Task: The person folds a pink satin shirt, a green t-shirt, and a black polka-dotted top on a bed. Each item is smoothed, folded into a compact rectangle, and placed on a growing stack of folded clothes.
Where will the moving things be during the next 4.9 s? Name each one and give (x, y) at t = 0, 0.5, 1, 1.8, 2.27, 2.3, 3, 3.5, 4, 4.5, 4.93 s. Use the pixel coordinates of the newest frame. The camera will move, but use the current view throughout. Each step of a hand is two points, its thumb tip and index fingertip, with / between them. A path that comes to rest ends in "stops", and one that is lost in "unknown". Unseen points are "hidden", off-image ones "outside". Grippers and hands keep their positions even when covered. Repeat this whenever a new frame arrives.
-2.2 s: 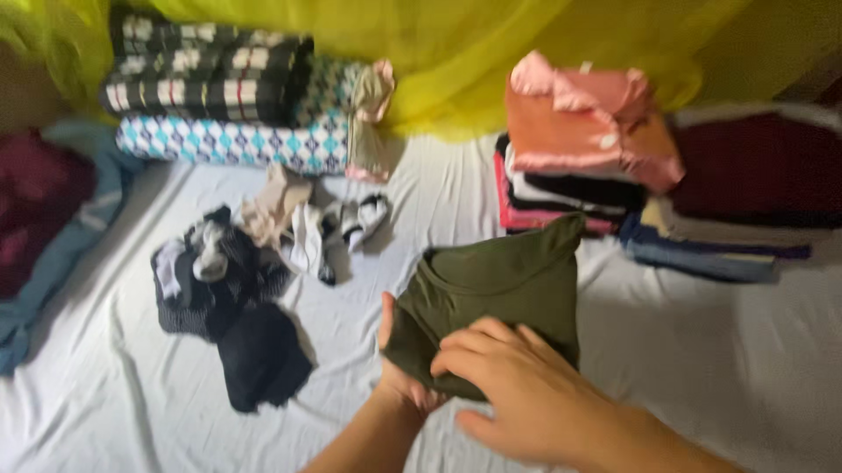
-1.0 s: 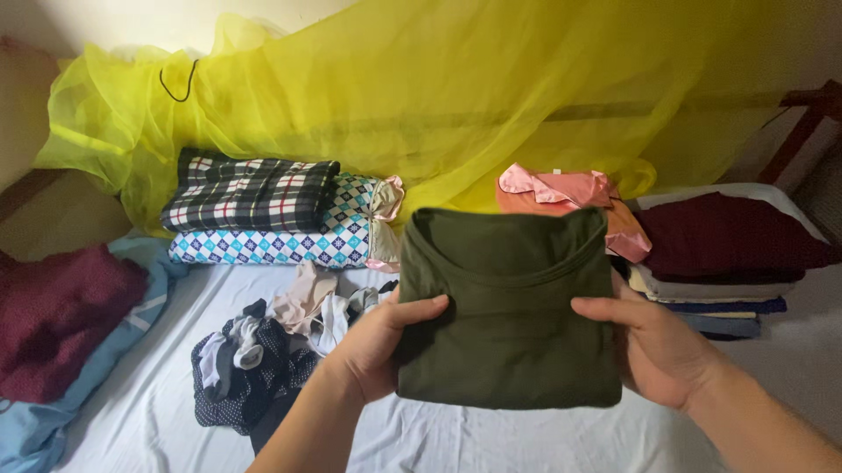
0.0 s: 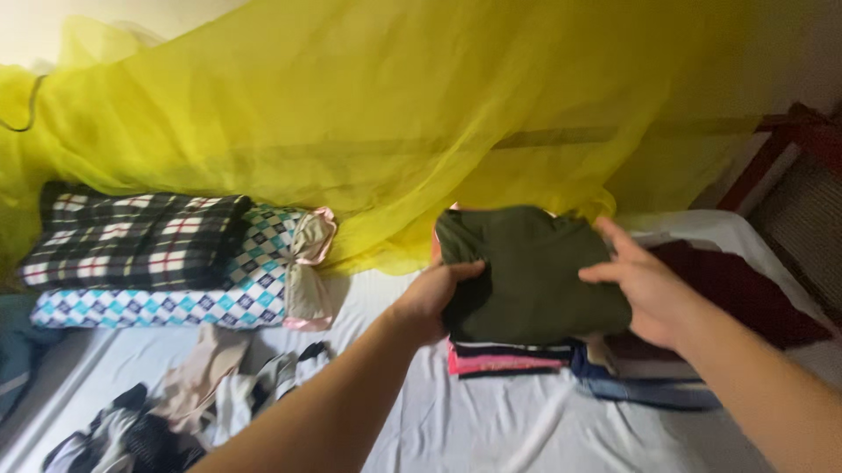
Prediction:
olive green t-shirt: (533, 276) (525, 252) (515, 266) (506, 260) (516, 237) stops
black polka-dotted top: (125, 444) (125, 444) (125, 444) (125, 444) (125, 444) (125, 444) (125, 444) (161, 439) (155, 417) outside outside
left hand: (482, 263)/(497, 255) (480, 256)/(480, 244) (535, 302)/(518, 253) (529, 279)/(509, 238) (346, 375)/(320, 344) (323, 393)/(296, 365) outside (125, 418)/(134, 425) (5, 313)/(41, 310) outside/(304, 443) (183, 417)/(185, 311)
right hand: (583, 270)/(594, 224) (574, 252)/(579, 224) (521, 283)/(521, 251) (518, 269)/(517, 241) (398, 373)/(391, 331) (383, 397)/(371, 357) outside outside (180, 444)/(208, 427) (327, 350)/(309, 382) (541, 232)/(460, 252)

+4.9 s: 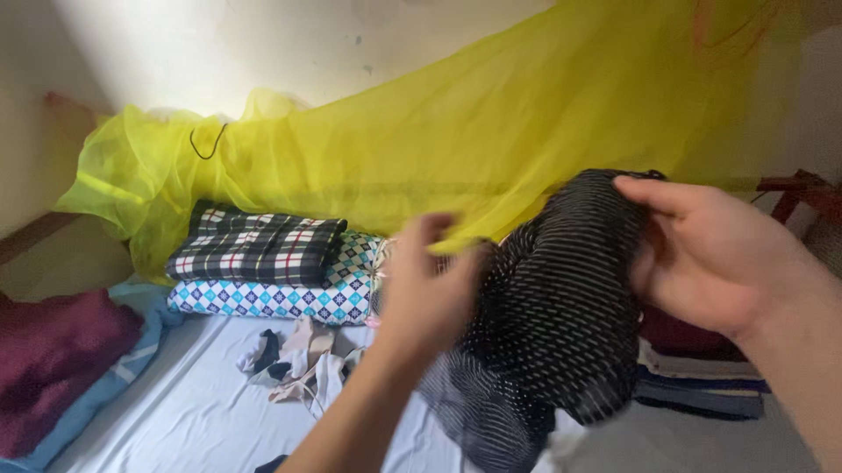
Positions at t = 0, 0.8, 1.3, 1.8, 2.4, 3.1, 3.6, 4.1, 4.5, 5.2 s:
black polka-dotted top: (546, 315) (491, 317) (490, 327) (589, 365) (567, 364) (540, 318) (551, 348) (557, 368) (575, 323) (516, 323)
left hand: (472, 253)/(454, 226) (461, 148)/(461, 152) (452, 174)/(458, 203) (559, 262)/(550, 257) (446, 187)/(457, 168) (467, 68)/(495, 76) (351, 62)/(411, 45) (384, 161)/(440, 211) (367, 148)/(387, 157) (364, 117)/(346, 72)
right hand: (622, 182)/(586, 199) (675, 175)/(685, 184) (577, 209)/(564, 198) (572, 230)/(565, 237) (660, 174)/(641, 200) (581, 231)/(546, 247) (635, 253)/(611, 251) (662, 272)/(706, 223) (722, 212)/(734, 198) (749, 109)/(730, 101)

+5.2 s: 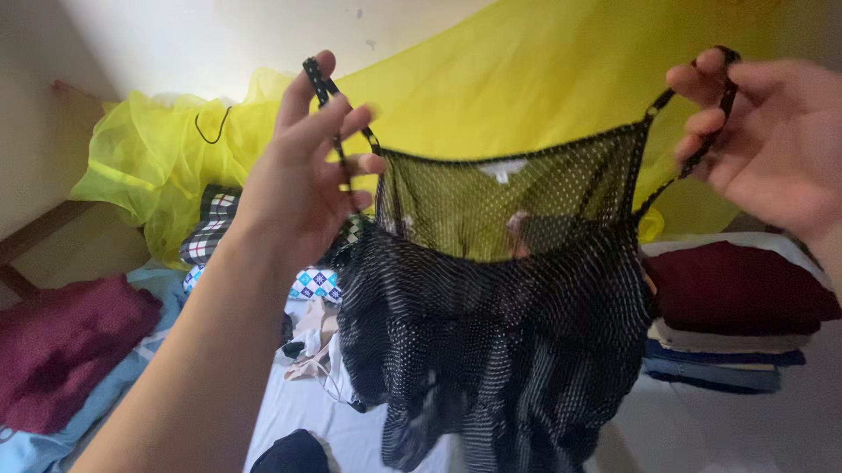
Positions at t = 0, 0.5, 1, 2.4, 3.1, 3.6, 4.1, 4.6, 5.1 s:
black polka-dotted top: (500, 309) (505, 282) (490, 333) (570, 262) (454, 294) (540, 255) (512, 339) (451, 316) (410, 284)
left hand: (337, 103)/(320, 57) (374, 110)/outside (487, 219)/(527, 225) (380, 273)/(385, 269) (452, 99)/(485, 140) (523, 386)/(511, 336) (478, 199)/(503, 223) (476, 191)/(460, 208) (193, 141)/(211, 175)
right hand: (739, 80)/(719, 73) (764, 46)/(731, 50) (700, 36)/(668, 39) (645, 52)/(632, 53) (520, 194)/(511, 198) (550, 122)/(541, 121) (551, 189)/(546, 203) (508, 217)/(490, 202) (594, 255)/(586, 221)

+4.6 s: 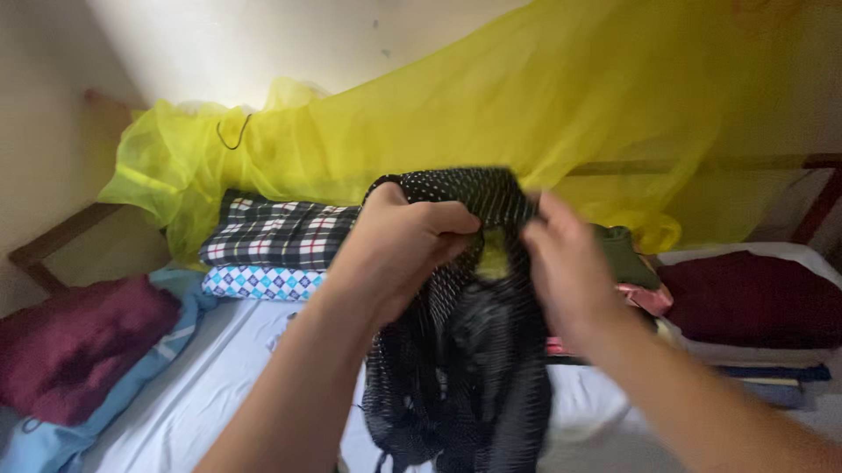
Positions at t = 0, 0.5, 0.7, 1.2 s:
black polka-dotted top: (460, 322) (421, 290) (398, 303) (437, 310)
left hand: (484, 202)/(468, 218) (219, 155)/(236, 186) (135, 149)/(157, 170) (126, 175)/(148, 184)
right hand: (518, 225)/(500, 211) (607, 263)/(598, 229) (680, 280)/(680, 258) (720, 258)/(711, 258)

